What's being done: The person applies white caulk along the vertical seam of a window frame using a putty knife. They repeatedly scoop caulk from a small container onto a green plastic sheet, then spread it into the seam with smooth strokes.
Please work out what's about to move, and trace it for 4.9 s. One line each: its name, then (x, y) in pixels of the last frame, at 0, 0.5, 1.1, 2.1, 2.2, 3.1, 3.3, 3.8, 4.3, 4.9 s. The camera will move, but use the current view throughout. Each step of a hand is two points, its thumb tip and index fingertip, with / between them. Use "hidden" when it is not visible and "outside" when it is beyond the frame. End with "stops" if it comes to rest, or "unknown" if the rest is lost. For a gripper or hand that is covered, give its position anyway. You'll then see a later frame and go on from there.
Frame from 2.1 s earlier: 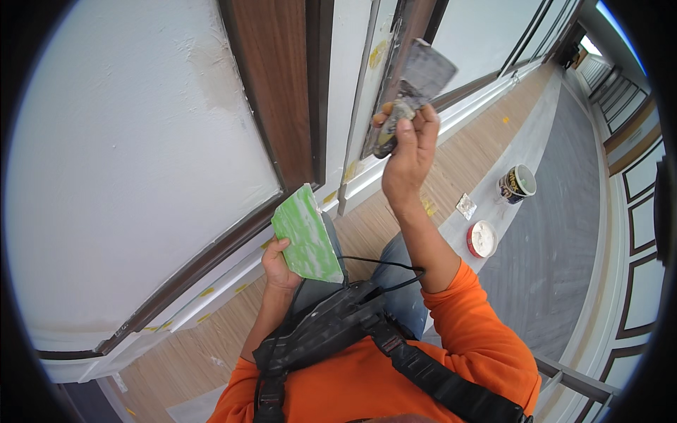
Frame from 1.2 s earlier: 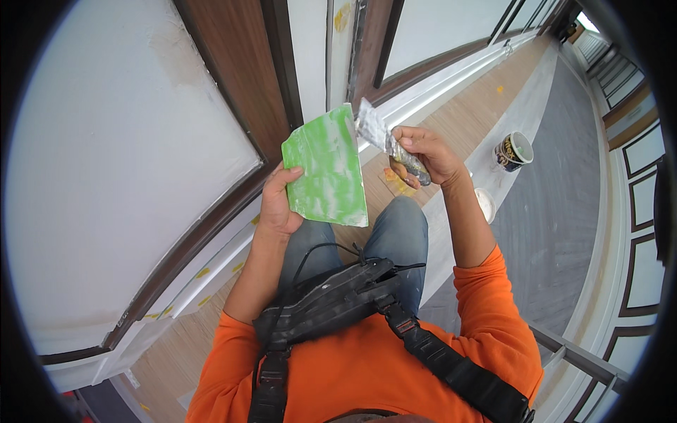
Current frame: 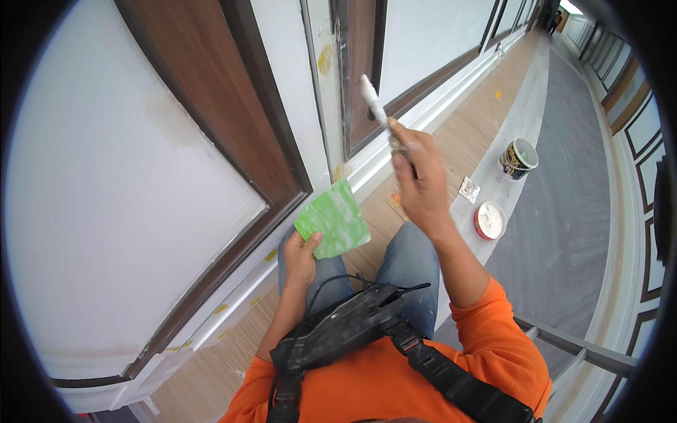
green plastic sheet: (334, 221) (332, 220) (332, 221) (332, 223) (332, 224) (310, 230) (299, 231) (294, 222) (317, 209) (361, 236)
putty knife: (388, 125) (348, 87) (357, 65) (346, 111) (345, 120) (476, 236) (482, 232) (463, 239) (405, 249) (440, 249)
small red tub of white caulk: (490, 220) (490, 220) (490, 220) (490, 220) (490, 220) (490, 220) (490, 220) (487, 224) (438, 244) (415, 253)
left hand: (314, 232)/(316, 219) (315, 233)/(317, 221) (315, 235)/(318, 222) (315, 235)/(317, 222) (314, 235)/(316, 223) (293, 234)/(292, 217) (284, 236)/(282, 220) (278, 227)/(277, 210) (301, 209)/(302, 199) (365, 226)/(370, 225)
right hand: (396, 157)/(393, 126) (357, 117)/(356, 87) (378, 93)/(369, 68) (355, 137)/(352, 108) (354, 145)/(351, 116) (472, 242)/(474, 238) (479, 240)/(483, 238) (456, 240)/(461, 235) (401, 262)/(405, 256) (447, 250)/(445, 249)

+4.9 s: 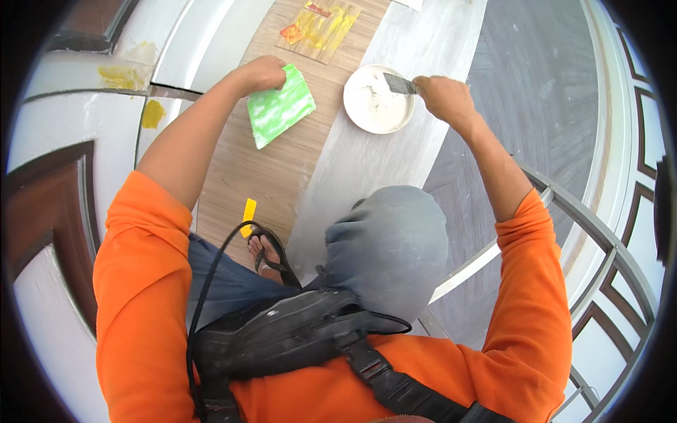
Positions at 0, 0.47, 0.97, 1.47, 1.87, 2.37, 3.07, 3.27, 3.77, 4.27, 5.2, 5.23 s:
green plastic sheet: (279, 106) (348, 156) (353, 161) (352, 160) (322, 141) (305, 114) (317, 108) (317, 108) (322, 110) (333, 107) (315, 87) (310, 86)
putty knife: (416, 89) (379, 87) (402, 94) (383, 89) (413, 103) (427, 112) (388, 97) (383, 99) (384, 103) (416, 111) (419, 112) (423, 112)
left hand: (277, 88)/(287, 82) (337, 140)/(340, 137) (342, 144)/(346, 140) (342, 142)/(347, 138) (314, 126)/(321, 121) (294, 97)/(298, 88) (308, 97)/(309, 78) (309, 96)/(309, 78) (315, 97)/(315, 79) (320, 94)/(324, 89) (296, 79)/(307, 74) (293, 77)/(303, 73)
right hand: (428, 89)/(423, 87) (394, 97)/(395, 99) (414, 98)/(409, 95) (398, 96)/(398, 97) (427, 103)/(417, 98) (436, 115)/(432, 114) (396, 97)/(392, 97) (389, 98)/(385, 95) (387, 103)/(381, 99) (424, 122)/(418, 109) stops

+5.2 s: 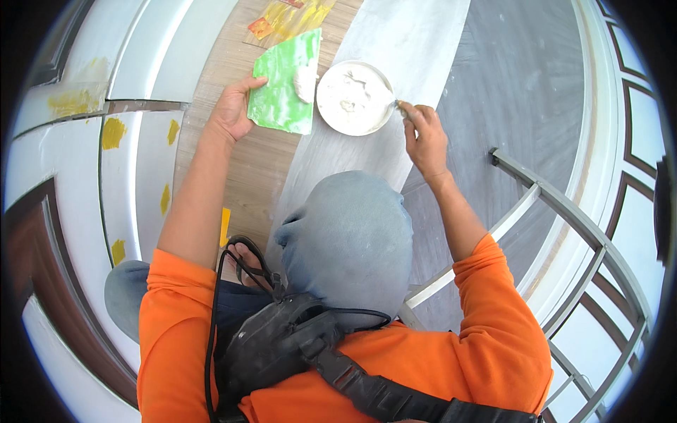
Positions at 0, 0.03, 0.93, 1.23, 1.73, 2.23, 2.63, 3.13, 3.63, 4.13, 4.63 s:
green plastic sheet: (286, 85) (280, 84) (280, 95) (278, 94) (315, 107) (320, 109) (288, 90) (284, 85) (282, 82) (284, 92) (277, 82)
putty knife: (400, 108) (405, 107) (376, 97) (390, 100) (400, 115) (385, 120) (384, 92) (366, 99) (345, 78) (374, 108) (361, 115)
small red tub of white caulk: (355, 97) (355, 97) (355, 97) (355, 97) (355, 97) (355, 97) (355, 97) (355, 97) (355, 97) (360, 114) (360, 114)
left hand: (265, 77)/(276, 70) (260, 75)/(273, 69) (259, 90)/(267, 86) (258, 90)/(264, 86) (300, 97)/(305, 93) (303, 97)/(312, 91) (268, 84)/(281, 79) (264, 82)/(277, 77) (260, 80)/(273, 74) (262, 91)/(278, 85) (257, 83)/(271, 78)
right hand: (408, 122)/(402, 105) (409, 121)/(404, 104) (395, 107)/(391, 103) (401, 105)/(394, 95) (405, 127)/(406, 115) (391, 130)/(387, 119) (403, 105)/(394, 95) (380, 112)/(378, 108) (358, 89)/(359, 89) (390, 115)/(387, 112) (374, 129)/(373, 123)

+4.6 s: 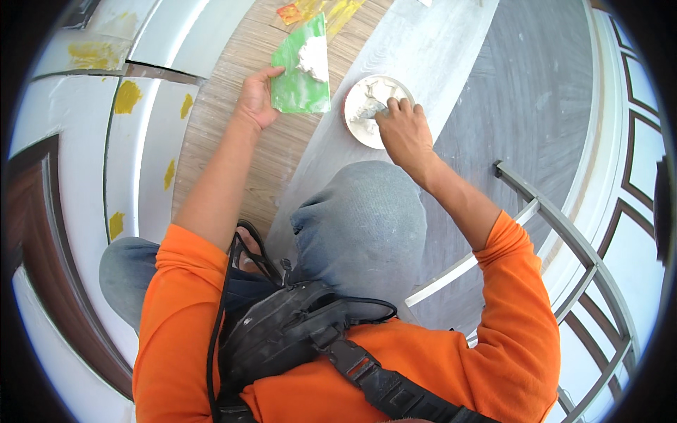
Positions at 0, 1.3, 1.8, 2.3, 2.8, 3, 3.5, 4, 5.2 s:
green plastic sheet: (300, 69) (305, 66) (300, 69) (292, 74) (318, 96) (334, 105) (337, 111) (336, 106) (314, 93)
putty knife: (380, 112) (376, 90) (401, 143) (403, 171) (416, 107) (407, 110) (390, 118) hidden (390, 133)
small red tub of white caulk: (379, 111) (378, 111) (385, 137) (384, 139) (383, 104) (375, 105) stops
left hand: (281, 66)/(295, 64) (284, 61)/(298, 57) (280, 65)/(293, 62) (270, 71)/(286, 67) (301, 96)/(316, 91) (318, 103)/(333, 100) (320, 107)/(334, 105) (319, 104)/(332, 101) (296, 91)/(311, 88)
right hand: (391, 127)/(390, 121) (384, 106)/(385, 103) (421, 162)/(410, 146) (403, 178)/(406, 164) (425, 123)/(424, 115) (416, 121)/(413, 121) (395, 137)/(397, 130) (384, 98)/(383, 101) (399, 151)/(397, 131)

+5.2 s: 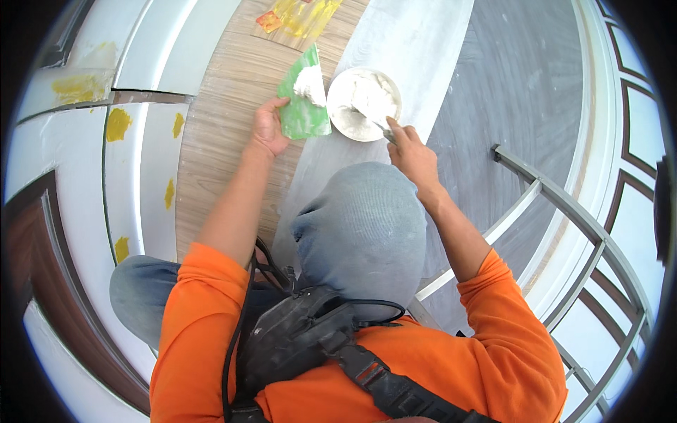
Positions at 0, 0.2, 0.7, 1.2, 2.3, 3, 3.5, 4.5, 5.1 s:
green plastic sheet: (304, 97) (302, 95) (327, 114) (327, 111) (332, 114) (314, 81) (269, 60) (48, 150) (36, 155)
putty knife: (384, 130) (397, 127) (401, 133) (400, 135) (393, 120) (397, 121) (487, 79) hidden hidden
left hand: (286, 97)/(300, 93) (283, 94)/(295, 90) (309, 103)/(314, 95) (310, 103)/(315, 97) (317, 103)/(330, 99) (296, 69)/(319, 61) (217, 55)/(241, 24) unknown
right hand: (395, 147)/(391, 127) (404, 146)/(404, 129) (406, 153)/(406, 139) (402, 148)/(404, 129) (403, 110)/(388, 130) (404, 116)/(406, 135) (480, 100)/(488, 80) unknown

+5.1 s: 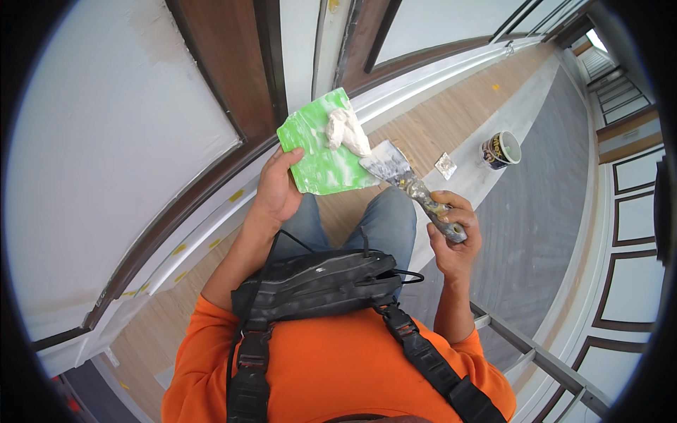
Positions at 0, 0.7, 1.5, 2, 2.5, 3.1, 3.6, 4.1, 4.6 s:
green plastic sheet: (328, 146) (341, 139) (335, 139) (331, 140) (330, 144) (325, 148) (325, 148) (324, 142) (318, 139)
putty knife: (413, 186) (445, 162) outside (480, 37) (484, 51) outside outside (481, 99) (402, 189)
left hand: (299, 149)/(310, 135) (303, 146)/(316, 121) (295, 143)/(307, 118) (296, 146)/(307, 123) (293, 148)/(307, 127) stops
right hand: (430, 226)/(443, 218) (471, 215)/(486, 191) (512, 17)/(494, 11) (530, 75)/(524, 72) (536, 80)/(550, 84) (467, 20)/(506, 24) (465, 13)/(505, 20) (522, 123)/(521, 104) (415, 224)/(416, 216)

